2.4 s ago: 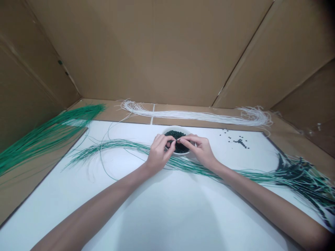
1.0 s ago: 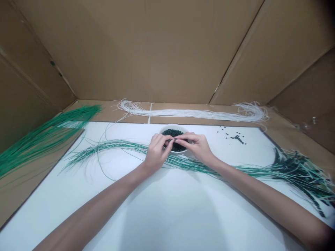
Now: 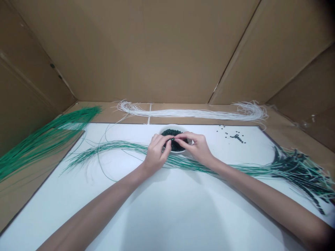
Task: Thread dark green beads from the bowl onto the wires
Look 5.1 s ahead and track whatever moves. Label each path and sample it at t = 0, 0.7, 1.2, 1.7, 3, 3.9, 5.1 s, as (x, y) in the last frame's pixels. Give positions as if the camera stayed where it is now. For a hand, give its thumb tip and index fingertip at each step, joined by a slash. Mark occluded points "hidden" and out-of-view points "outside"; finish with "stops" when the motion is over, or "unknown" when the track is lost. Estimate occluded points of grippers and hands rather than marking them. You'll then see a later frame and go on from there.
left hand: (170, 143)/(174, 138) (173, 141)/(174, 140) (170, 140)/(171, 139) (171, 140)/(171, 139) (167, 144)/(169, 144) (168, 144)/(170, 144) (170, 146)/(171, 146)
right hand: (178, 140)/(174, 140) (180, 140)/(178, 143) (181, 138)/(179, 134) (182, 138)/(180, 140) (178, 141)/(178, 135) stops

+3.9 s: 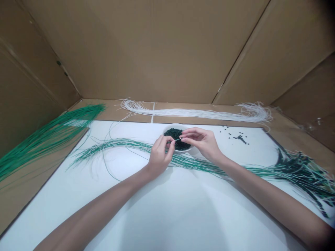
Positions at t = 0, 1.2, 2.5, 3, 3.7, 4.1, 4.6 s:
right hand: (183, 140)/(183, 134) (184, 141)/(181, 133) (184, 142)/(184, 137) (183, 143)/(183, 136) (183, 144)/(182, 137) (182, 144)/(181, 139) (183, 143)/(180, 144)

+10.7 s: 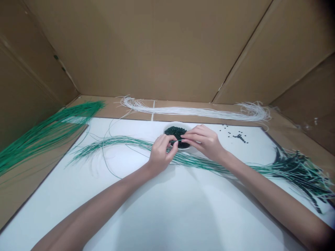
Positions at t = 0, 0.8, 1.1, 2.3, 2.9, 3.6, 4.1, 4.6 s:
right hand: (185, 142)/(182, 139) (184, 136)/(181, 134) (184, 139)/(183, 134) (183, 140)/(182, 137) (185, 141)/(178, 130) (184, 141)/(178, 131) (185, 140)/(179, 132) (182, 141)/(180, 141)

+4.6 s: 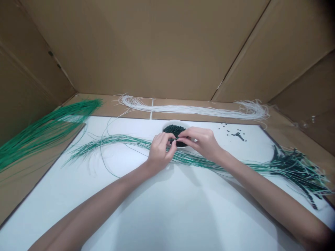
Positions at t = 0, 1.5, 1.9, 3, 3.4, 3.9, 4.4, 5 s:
thin green and white wire strand with beads: (176, 139) (175, 135) (178, 126) (179, 127) (179, 127) (181, 127) (181, 127) (180, 130)
left hand: (174, 142)/(175, 140) (172, 138)/(173, 136) (168, 120)/(176, 122) (172, 132)/(175, 130) (172, 130)/(176, 128) (173, 131)/(178, 129) (179, 130)/(175, 132) (176, 133)/(180, 131)
right hand: (181, 139)/(179, 140) (178, 137)/(173, 134) (191, 125)/(189, 117) (197, 126)/(194, 120) (197, 125)/(193, 123) (197, 125)/(192, 122) (194, 128)/(189, 125) (192, 132)/(182, 133)

